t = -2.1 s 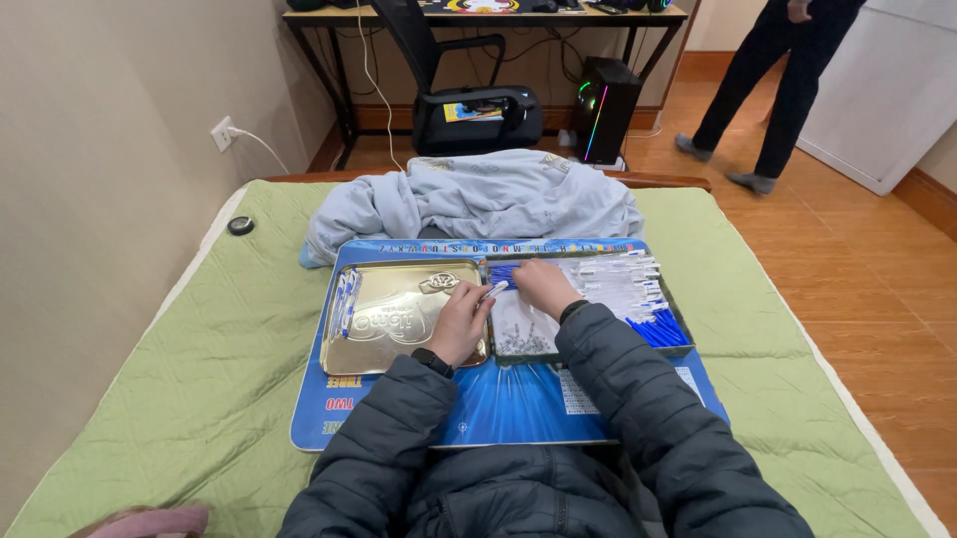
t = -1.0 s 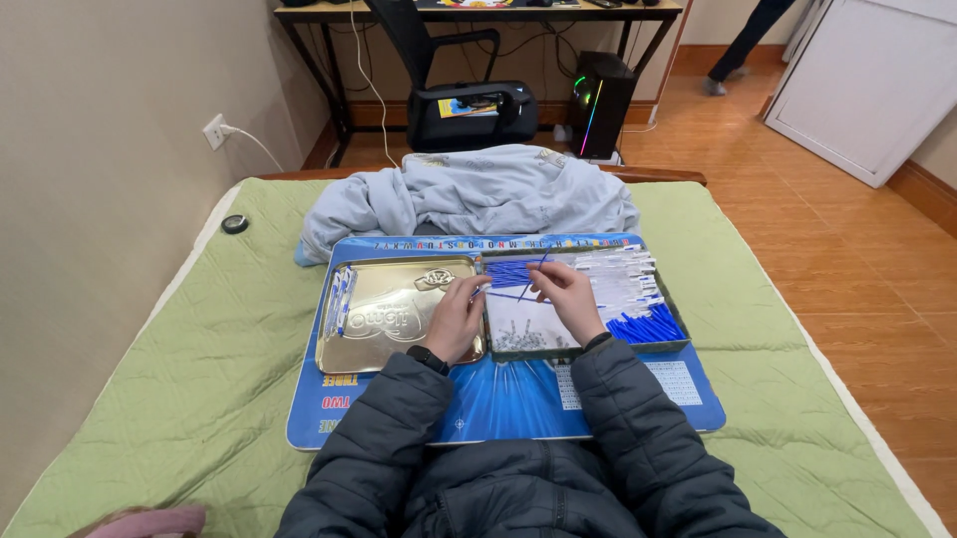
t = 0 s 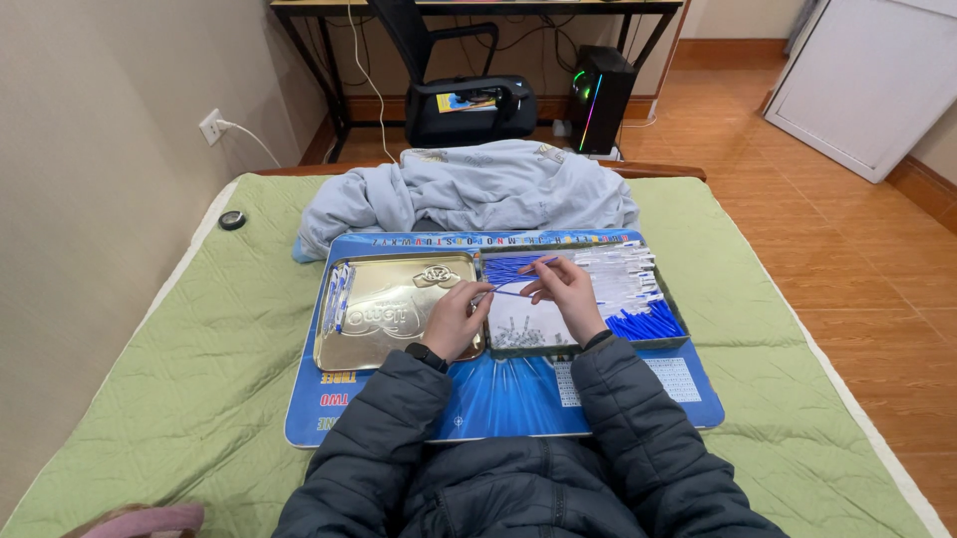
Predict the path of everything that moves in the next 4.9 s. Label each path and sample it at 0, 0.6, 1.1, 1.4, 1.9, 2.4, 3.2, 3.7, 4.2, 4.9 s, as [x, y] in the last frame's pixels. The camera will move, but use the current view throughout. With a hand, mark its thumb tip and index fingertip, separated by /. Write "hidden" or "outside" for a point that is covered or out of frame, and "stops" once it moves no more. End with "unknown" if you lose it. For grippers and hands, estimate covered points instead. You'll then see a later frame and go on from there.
right hand: [538, 264]/[532, 263] [545, 263]/[554, 251] [550, 260]/[548, 253] [555, 259]/[550, 252] [537, 272]/[534, 261] [612, 283]/[615, 287] [582, 278]/[594, 278] [506, 298]/[499, 288] [503, 295]/[500, 288] [514, 287]/[510, 279]

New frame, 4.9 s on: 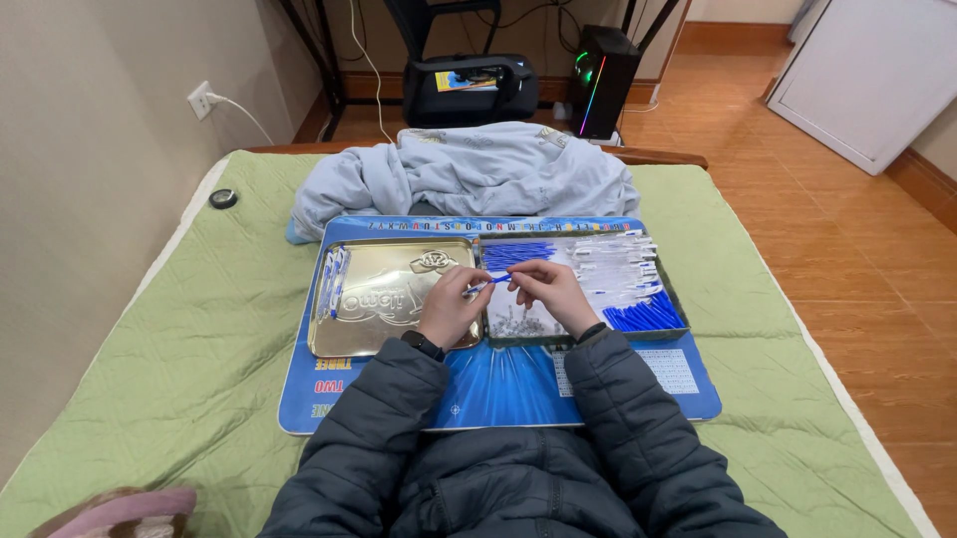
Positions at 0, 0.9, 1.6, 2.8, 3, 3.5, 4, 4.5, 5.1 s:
white pen barrel: [476, 288] [479, 289] [489, 290] [492, 285] stops

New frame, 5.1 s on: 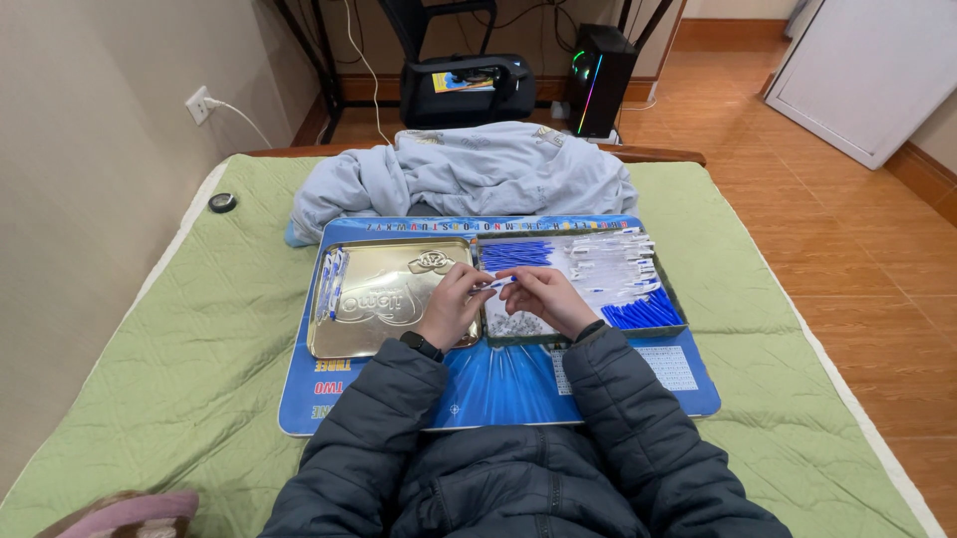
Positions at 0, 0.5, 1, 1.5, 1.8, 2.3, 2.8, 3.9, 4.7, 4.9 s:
white pen barrel: [493, 282] [495, 287] [492, 275] [497, 289] [498, 289] [481, 279] [417, 284] [343, 260] [341, 277] [341, 277]
left hand: [492, 291]/[492, 280] [495, 295]/[495, 284] [487, 281]/[490, 277] [497, 298]/[498, 286] [499, 298]/[499, 287] [486, 283]/[485, 272] [402, 295]/[413, 287] [356, 276]/[351, 272] [489, 286]/[484, 284] [487, 291]/[486, 286]
right hand: [518, 271]/[499, 273] [514, 277]/[503, 279] [528, 257]/[508, 263] [517, 275]/[501, 279] [516, 275]/[502, 280] [527, 258]/[511, 264] [523, 263]/[508, 267] [522, 266]/[506, 271] [560, 284]/[559, 287] [578, 284]/[577, 285]

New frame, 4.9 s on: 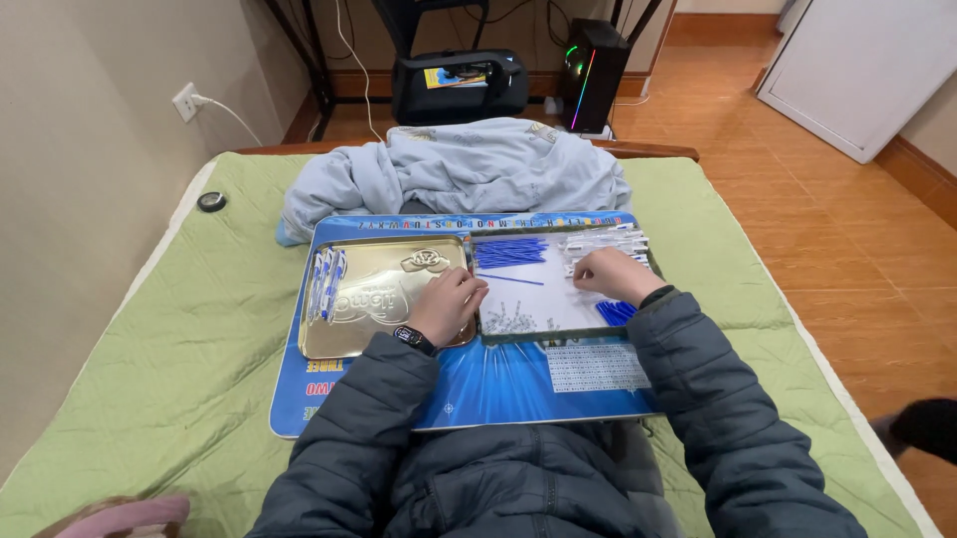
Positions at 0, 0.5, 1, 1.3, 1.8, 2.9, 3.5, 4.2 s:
white pen barrel: hidden [584, 275] [504, 263] [482, 245] [442, 270] [488, 287] [485, 284] [475, 278]
left hand: [484, 291]/[483, 287] [483, 289]/[480, 288] [503, 284]/[503, 258] [468, 266]/[468, 241] [453, 261]/[452, 254] [493, 295]/[497, 277] [496, 298]/[498, 286] [483, 280]/[481, 269]
right hand: [576, 284]/[575, 285] [579, 287]/[584, 283] [522, 258]/[519, 245] [522, 268]/[517, 257] [523, 313]/[519, 304] [510, 290]/[504, 283] [510, 284]/[503, 284] [512, 262]/[510, 257]

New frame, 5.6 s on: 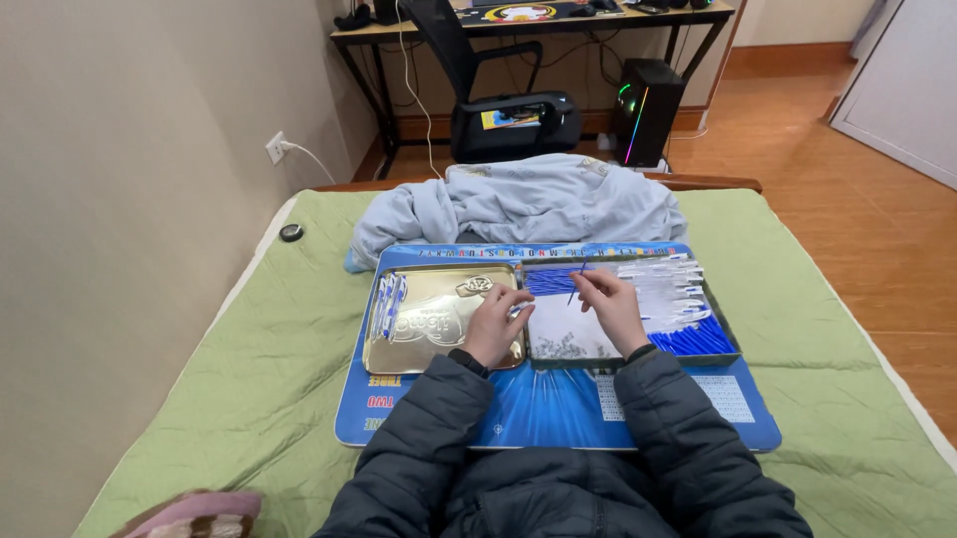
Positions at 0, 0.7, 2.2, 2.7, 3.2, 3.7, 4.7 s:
thin blue ink refill: [576, 285] [550, 294] hidden hidden hidden hidden hidden
white pen barrel: [517, 308] [517, 311] [506, 293] [512, 298] [513, 302] [511, 305] [518, 307]
blue pen plunger: hidden hidden hidden hidden hidden [631, 326] [543, 293]
left hand: [532, 310]/[532, 299] [534, 309]/[531, 302] [513, 290]/[515, 276] [521, 296]/[525, 284] [524, 300]/[528, 288] [524, 302]/[528, 292] [530, 307]/[535, 297]
right hand: [577, 277]/[575, 275] [572, 282]/[560, 282] [576, 290]/[569, 283] [581, 317]/[580, 316] [662, 352]/[665, 344] [618, 316]/[618, 309] [555, 292]/[556, 281]

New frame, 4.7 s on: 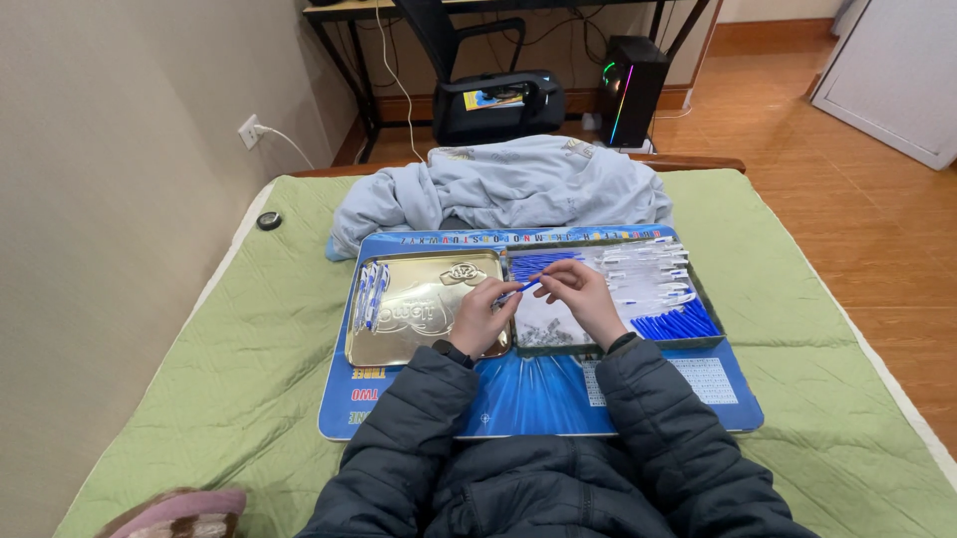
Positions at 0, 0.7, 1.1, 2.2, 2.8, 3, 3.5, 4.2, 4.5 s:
right hand: [543, 280]/[543, 269] [663, 509]/[660, 499] outside/[642, 525] outside [540, 289]/[534, 281] [544, 284]/[538, 281] [540, 294]/[534, 289] stops

